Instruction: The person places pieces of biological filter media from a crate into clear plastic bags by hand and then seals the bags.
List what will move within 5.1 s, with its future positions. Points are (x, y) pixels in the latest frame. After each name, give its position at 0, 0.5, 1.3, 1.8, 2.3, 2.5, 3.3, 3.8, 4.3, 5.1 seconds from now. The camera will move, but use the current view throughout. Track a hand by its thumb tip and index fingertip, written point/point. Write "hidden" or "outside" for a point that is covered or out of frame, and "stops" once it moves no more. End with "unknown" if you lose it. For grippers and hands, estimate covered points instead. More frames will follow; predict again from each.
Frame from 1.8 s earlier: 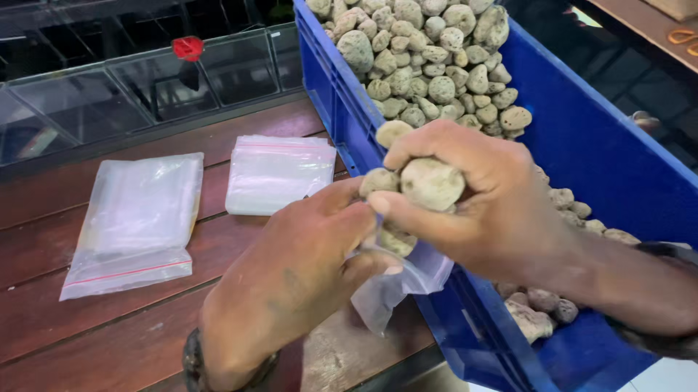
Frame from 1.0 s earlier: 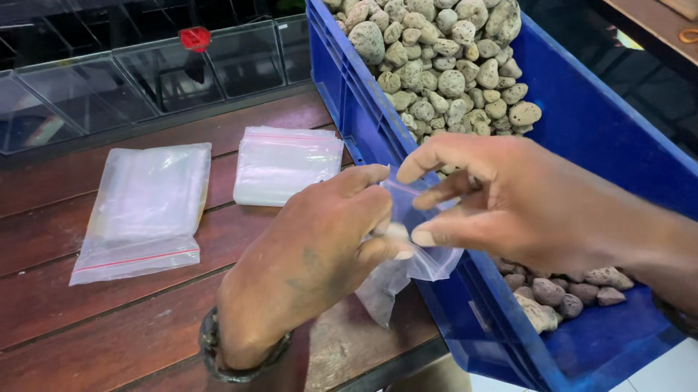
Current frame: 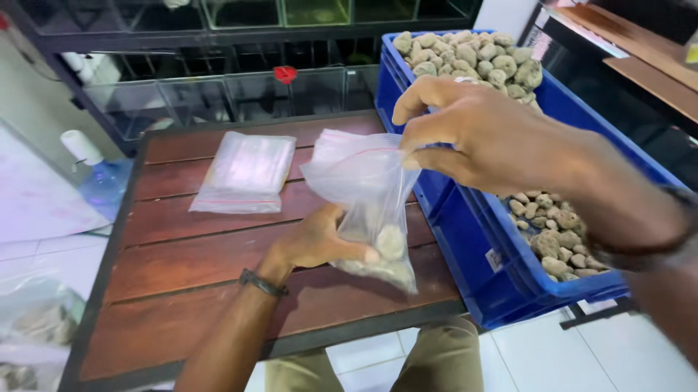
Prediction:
clear zip bag: (369, 212) (328, 228) (318, 220) (316, 227) (301, 238) (313, 240) (317, 249) (311, 250) (309, 249) (326, 255)
handful of porous filter stones: (382, 253) (340, 256) (323, 253) (318, 249) (299, 261) (311, 261) (316, 261) (312, 259) (310, 259) (321, 270)
small pale filter stone: hidden (387, 216) (336, 122) hidden hidden hidden hidden hidden hidden hidden
left hand: (374, 256)/(373, 234) (351, 277)/(342, 238) (338, 241)/(314, 207) (306, 221)/(317, 210) (280, 226)/(292, 199) (277, 236)/(292, 214) (309, 246)/(303, 240) (323, 246)/(311, 233) (297, 254)/(275, 241) (315, 239)/(312, 240)
right hand: (411, 161)/(408, 162) (366, 174)/(357, 157) (333, 126)/(331, 111) (326, 166)/(323, 169) (355, 191)/(367, 158) (363, 230)/(363, 218) (364, 230)/(364, 222) (341, 240)/(341, 232) (347, 237)/(347, 239) (386, 224)/(396, 225)

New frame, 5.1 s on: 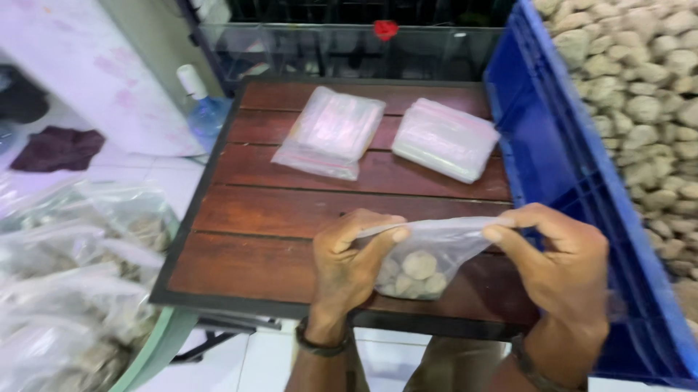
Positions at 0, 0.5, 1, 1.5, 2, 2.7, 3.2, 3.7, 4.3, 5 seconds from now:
clear zip bag: (423, 259) (392, 287) (329, 307) (244, 301) outside outside outside outside outside hidden
clear zip bag: hidden hidden hidden hidden hidden hidden hidden hidden (445, 136) (407, 174)
handful of porous filter stones: (412, 274) (391, 307) (336, 323) (246, 330) outside outside outside outside hidden hidden
left hand: (404, 229)/(400, 228) (397, 256)/(385, 236) (355, 307)/(350, 273) outside/(193, 321) outside outside outside (204, 310)/(191, 295) (309, 253)/(296, 235) (316, 253)/(302, 235)
right hand: (487, 228)/(499, 233) (473, 265)/(462, 229) unknown

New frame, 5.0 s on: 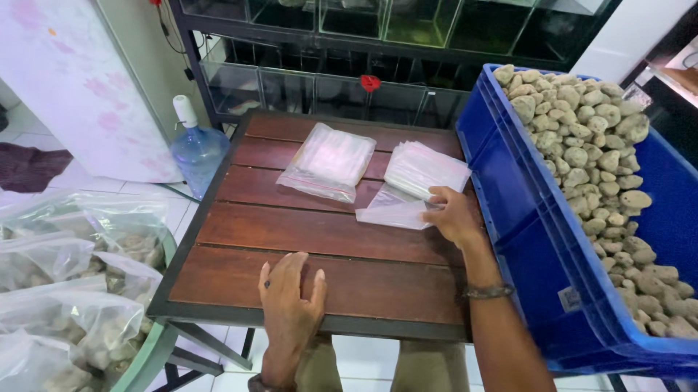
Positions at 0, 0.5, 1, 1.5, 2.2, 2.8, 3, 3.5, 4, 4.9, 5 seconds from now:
clear zip bag: (395, 209) (391, 230) (408, 241) (424, 245) (437, 252) (418, 239) (420, 241) (437, 256) (442, 234) (567, 213) (570, 215)
left hand: (319, 275)/(306, 258) (374, 257)/(375, 254) (399, 262)/(404, 277) (428, 275)/(416, 292) (430, 271)/(418, 286) (425, 275)/(413, 276) (425, 271)/(413, 262) (419, 279)/(404, 257) (439, 273)/(444, 252) (538, 230)/(511, 214) (531, 222)/(508, 207)
right hand: (420, 219)/(429, 193) (411, 266)/(403, 262) (411, 298)/(421, 272) (428, 289)/(421, 281) (438, 286)/(431, 283) (450, 273)/(446, 262) (439, 281)/(438, 266) (476, 264)/(480, 257) (464, 289)/(460, 265) (610, 208)/(592, 205) (638, 211)/(611, 209)

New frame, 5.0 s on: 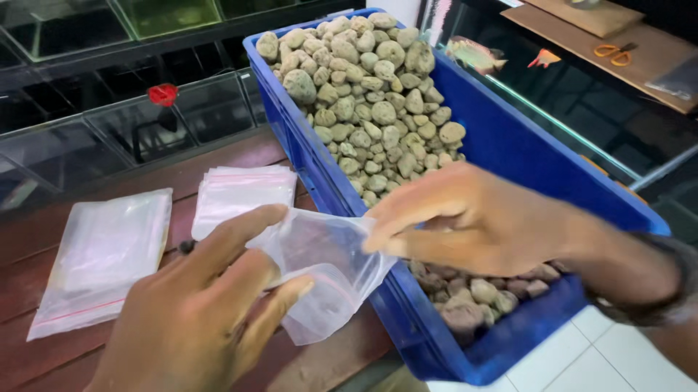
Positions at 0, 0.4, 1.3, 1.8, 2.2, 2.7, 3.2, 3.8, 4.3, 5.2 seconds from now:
clear zip bag: (325, 270) (295, 173) (260, 146) (270, 143) (279, 148) (284, 160) (303, 178) (307, 189) (322, 195) (307, 201)
large round filter stone: (299, 86) (299, 86) (299, 86) (299, 86) (299, 86) (299, 86) (299, 86) (299, 86) (299, 86) (333, 134)
handful of small filter stones: hidden hidden hidden hidden hidden hidden hidden (380, 189) (390, 186) (319, 144)
left hand: (297, 287)/(253, 290) (280, 178)/(243, 194) (252, 148)/(221, 166) (262, 147)/(230, 164) (269, 151)/(238, 167) (275, 166)/(245, 175) (283, 188)/(263, 196) (285, 193)/(276, 200) (299, 196)/(289, 200) (290, 180)/(305, 171)
right hand: (387, 238)/(359, 247) (366, 187)/(363, 162) (314, 146)/(328, 110) (314, 141)/(325, 113) (312, 148)/(330, 127) (336, 174)/(341, 151) (365, 189)/(371, 184) (365, 208)/(367, 199) (378, 200)/(388, 203) (299, 159)/(299, 165)

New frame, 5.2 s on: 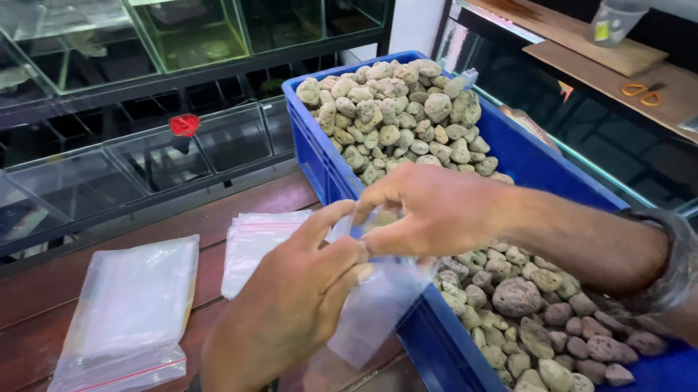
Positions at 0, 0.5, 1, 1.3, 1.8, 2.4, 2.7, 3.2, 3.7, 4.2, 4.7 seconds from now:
clear zip bag: (376, 294) (377, 271) (381, 275) (377, 275) (372, 293) (361, 281) (373, 274) (380, 286) (374, 284) (373, 285) (374, 295)
large round filter stone: (380, 192) (395, 216) (404, 229) (403, 180) (382, 253) hidden hidden hidden hidden hidden hidden
handful of porous filter stones: hidden hidden hidden hidden hidden hidden hidden hidden (439, 279) (450, 247) (370, 243)
left hand: (357, 268)/(372, 256) (350, 267)/(344, 272) (352, 263)/(344, 274) (354, 259)/(344, 268) (341, 268)/(353, 263) (345, 257)/(335, 267) (355, 257)/(342, 266) (369, 299)/(351, 315) (354, 302)/(348, 314) (353, 295)/(350, 317) (355, 291)/(369, 303)
right hand: (365, 242)/(357, 240) (394, 240)/(388, 191) (400, 252)/(402, 220) (410, 215)/(395, 164) (388, 272)/(355, 263) (431, 250)/(428, 222) (420, 291)/(422, 265) (432, 312)/(405, 271) (427, 306)/(415, 281) (448, 270)/(439, 260) (363, 257)/(343, 235)

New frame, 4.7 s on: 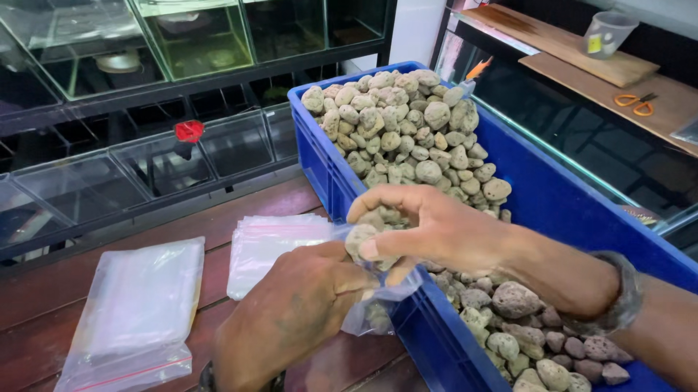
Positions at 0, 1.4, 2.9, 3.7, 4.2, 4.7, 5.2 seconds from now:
clear zip bag: (376, 289) (304, 335) outside outside outside outside outside
handful of porous filter stones: (373, 237) (304, 362) outside outside outside outside outside
left hand: (358, 285)/(372, 296) (263, 315)/(251, 318) outside/(256, 368) outside/(213, 387) outside/(270, 391) outside/(262, 391) outside
right hand: (367, 250)/(347, 231) (365, 290)/(372, 289) outside/(310, 377) outside outside/(331, 389) outside/(341, 365) (331, 384)/(319, 377)

